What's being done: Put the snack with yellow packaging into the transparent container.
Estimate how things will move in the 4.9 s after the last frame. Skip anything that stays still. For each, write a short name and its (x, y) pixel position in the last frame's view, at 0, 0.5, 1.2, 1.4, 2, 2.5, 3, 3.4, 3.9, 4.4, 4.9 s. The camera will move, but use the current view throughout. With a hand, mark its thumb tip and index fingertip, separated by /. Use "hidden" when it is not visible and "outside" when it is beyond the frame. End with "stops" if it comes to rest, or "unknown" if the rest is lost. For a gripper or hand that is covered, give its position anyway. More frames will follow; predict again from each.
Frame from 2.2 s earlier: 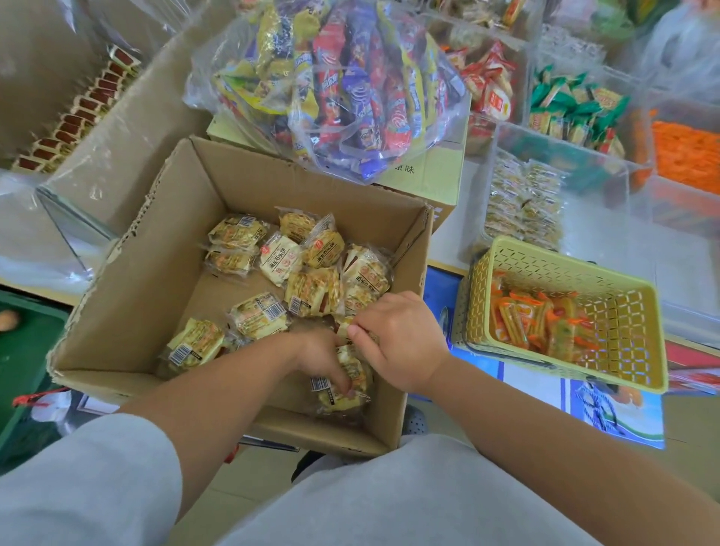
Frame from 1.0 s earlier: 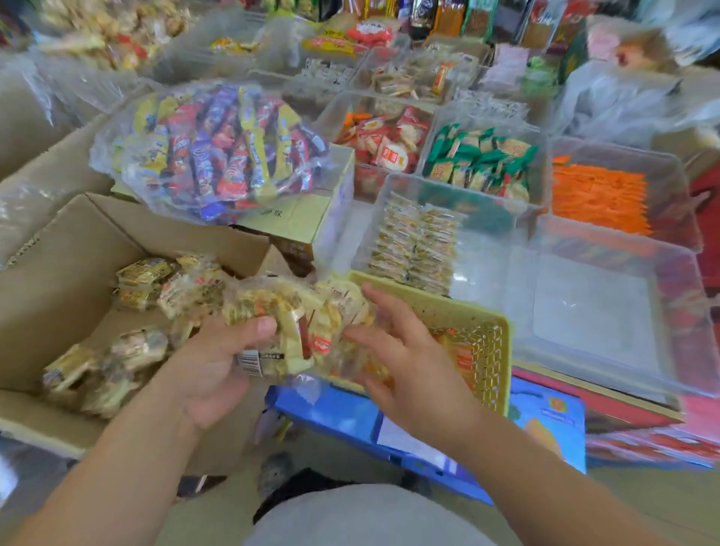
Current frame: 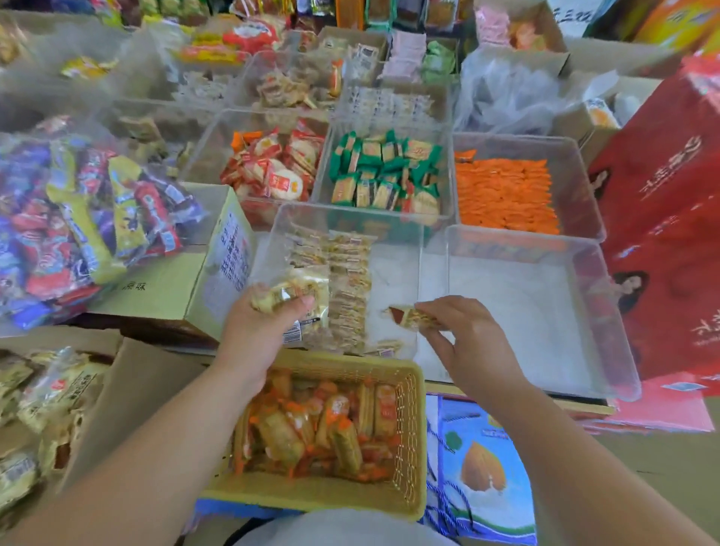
yellow cracker packet: (414, 319) (381, 328) (368, 342) (367, 337) hidden hidden (376, 338) stops
yellow cracker packet: (295, 302) (306, 301) (303, 297) (302, 298) (339, 331) (339, 326) (364, 300) (382, 303) (371, 329) (364, 326) hidden
yellow cracker packet: hidden hidden hidden hidden (299, 309) (308, 336) (309, 312) (304, 312) (300, 313) (298, 311) (339, 307)
left hand: (317, 297)/(292, 282) (318, 298)/(289, 283) (322, 295)/(299, 277) (312, 291)/(302, 280) (322, 316)/(307, 303) (312, 310)/(325, 321) (290, 288)/(308, 302) (288, 304)/(295, 307) (283, 306)/(293, 308) (279, 304)/(290, 306) (324, 282)/(334, 293)
right hand: (427, 330)/(419, 308) (397, 312)/(389, 318) (392, 340)/(392, 344) (362, 327)/(379, 331) (341, 327)/(343, 316) (367, 347)/(362, 323) (376, 313)/(377, 290) (389, 304)/(384, 297) (390, 324)/(390, 328) (361, 316)/(379, 328) (370, 318)/(342, 288)

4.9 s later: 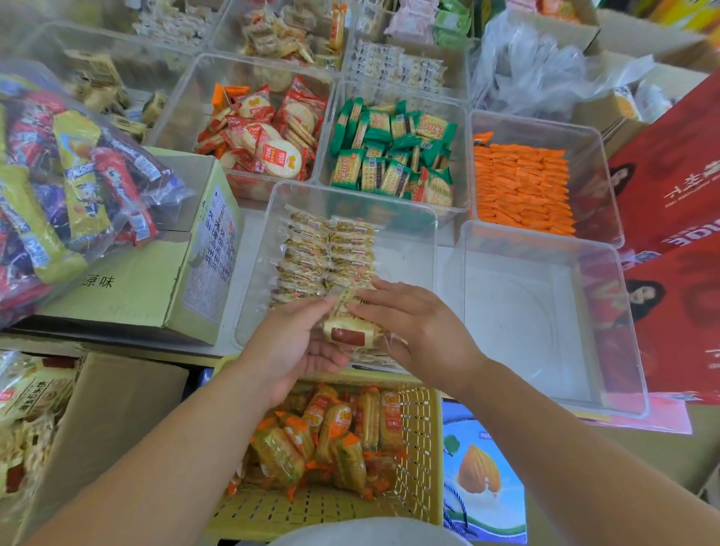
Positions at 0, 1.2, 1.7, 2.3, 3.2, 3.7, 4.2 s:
yellow cracker packet: (352, 322) (376, 320) hidden hidden hidden hidden hidden
left hand: (337, 293)/(344, 302) (295, 328)/(242, 279) (280, 360)/(250, 314) outside outside outside outside
right hand: (386, 334)/(357, 301) (403, 319)/(394, 321) (357, 342)/(361, 316) outside outside outside outside

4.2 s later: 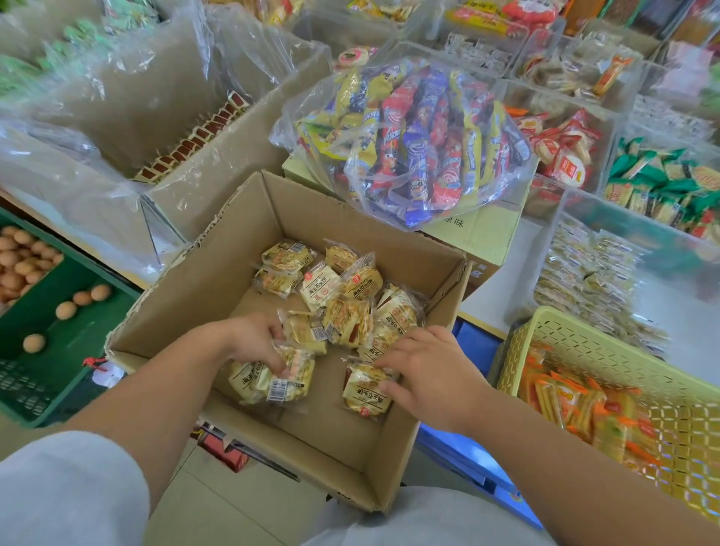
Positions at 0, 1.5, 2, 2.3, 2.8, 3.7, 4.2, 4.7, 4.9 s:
yellow cracker packet: (304, 330) outside outside outside (643, 315) hidden hidden hidden (657, 317)
yellow cracker packet: (287, 374) (705, 437) (703, 388) (653, 337) (659, 346) (662, 336) outside outside (712, 286)
yellow cracker packet: (250, 379) hidden hidden hidden hidden hidden outside (667, 321) (655, 317)
left hand: (287, 378)/(279, 348) (695, 397)/(661, 380) (694, 344)/(674, 321) (641, 306)/(620, 303) (649, 312)/(619, 309) (655, 303)/(613, 298) outside/(690, 309) (648, 307)/(648, 295) (634, 303)/(631, 294)
right hand: (376, 377)/(372, 364) outside outside outside (678, 311)/(651, 299) outside/(695, 286) (712, 370)/(719, 307) outside outside/(702, 275)

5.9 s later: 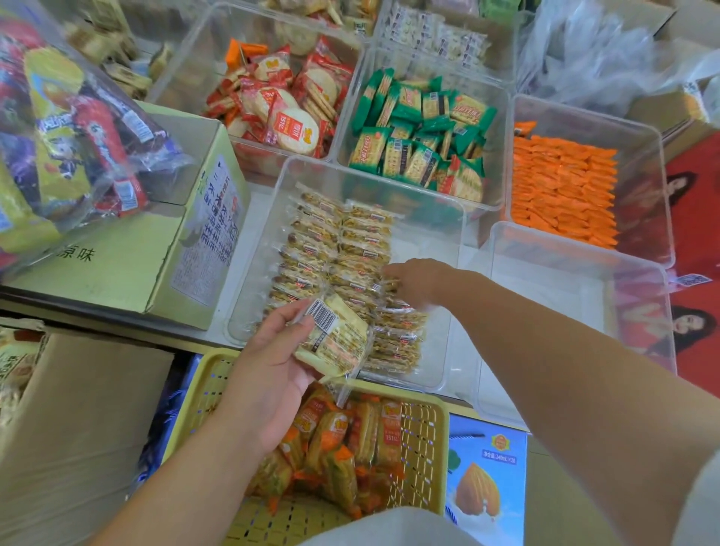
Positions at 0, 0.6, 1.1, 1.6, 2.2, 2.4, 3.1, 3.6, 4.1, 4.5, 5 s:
yellow cracker packet: (393, 286) (405, 272) (389, 288) (407, 284) (407, 284) (407, 284) (407, 284) hidden hidden hidden hidden
yellow cracker packet: (333, 337) (336, 335) (335, 335) (333, 331) (412, 352) (393, 341) (422, 253) (396, 266) (392, 270) (393, 269) (429, 302)
left hand: (311, 323)/(318, 302) (311, 322)/(317, 301) (310, 321)/(318, 301) (303, 303)/(316, 295) (373, 329)/(379, 336) (365, 326)/(354, 336) (306, 321)/(248, 267) (307, 321)/(240, 262) (306, 321)/(242, 261) (307, 320)/(241, 262) (210, 486)/(182, 424)
right hand: (408, 286)/(378, 265) (427, 265)/(399, 260) (397, 283)/(401, 289) (375, 343)/(341, 292) (418, 342)/(404, 335) (420, 342)/(430, 302) (454, 255)/(422, 239) (420, 268)/(411, 268) (425, 277)/(380, 253) (411, 272)/(401, 262) (254, 423)/(248, 381)

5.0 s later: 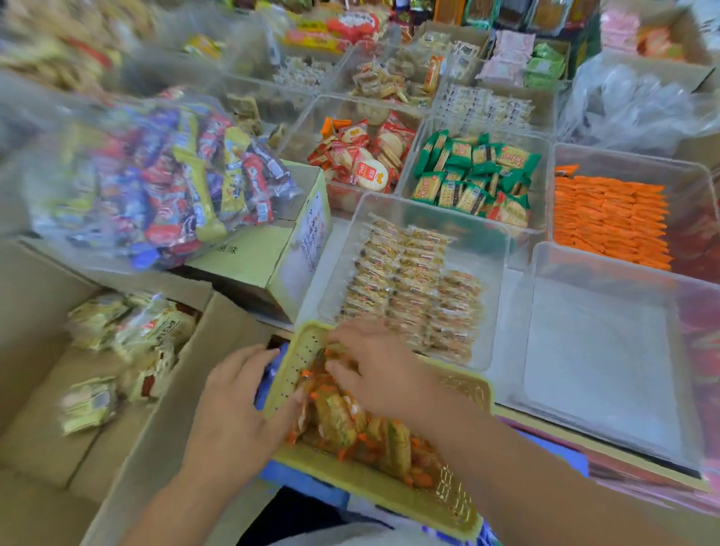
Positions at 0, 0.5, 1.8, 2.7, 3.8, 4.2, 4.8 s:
yellow cracker packet: hidden hidden (140, 369) (12, 358) (493, 344) (471, 309) (461, 246)
yellow cracker packet: (88, 404) (88, 404) (124, 391) (34, 413) (376, 389) (405, 327) (411, 285)
left hand: (300, 393)/(280, 358) (77, 405)/(62, 384) (121, 404)/(158, 336) (46, 421)/(43, 343) (377, 378)/(363, 354) (423, 313)/(377, 291) (417, 261)/(387, 255)
right hand: (330, 359)/(326, 334) (89, 426)/(107, 405) (105, 422)/(126, 416) (85, 402)/(98, 364) (505, 345)/(532, 314) (450, 330)/(465, 301) (465, 263)/(463, 240)

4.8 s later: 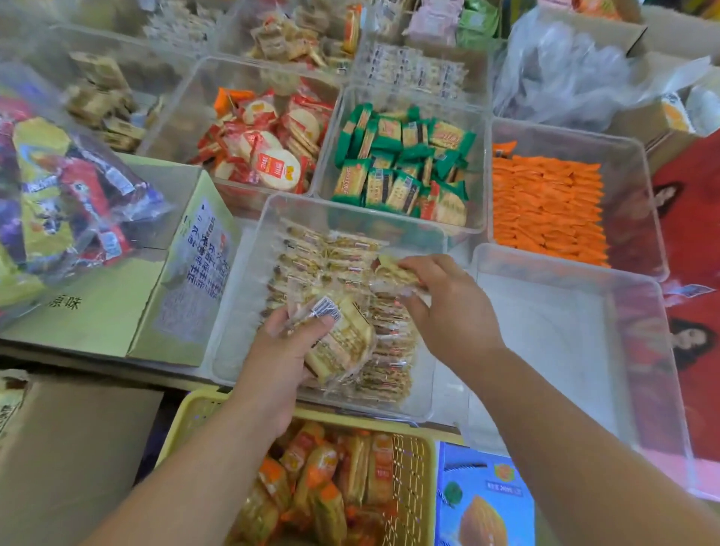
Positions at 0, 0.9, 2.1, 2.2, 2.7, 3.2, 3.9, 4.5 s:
yellow cracker packet: (335, 335) (322, 337) (374, 320) (362, 330) (348, 335) (392, 257) (381, 275) (396, 267)
yellow cracker packet: hidden hidden (319, 358) (317, 358) (317, 351) (325, 339) (315, 331) (377, 349)
left hand: (337, 312)/(306, 288) (314, 317)/(298, 295) (298, 301)/(318, 295) (316, 308)/(323, 301) (310, 308)/(323, 298) (306, 312)/(307, 297) (282, 303)/(296, 289) (391, 405)/(396, 350)
right hand: (403, 292)/(399, 262) (409, 283)/(407, 288) (401, 312)/(385, 314) (382, 326)/(377, 321) (322, 360)/(356, 301) (412, 255)/(401, 250) (374, 267)/(390, 265) (400, 353)/(396, 317)

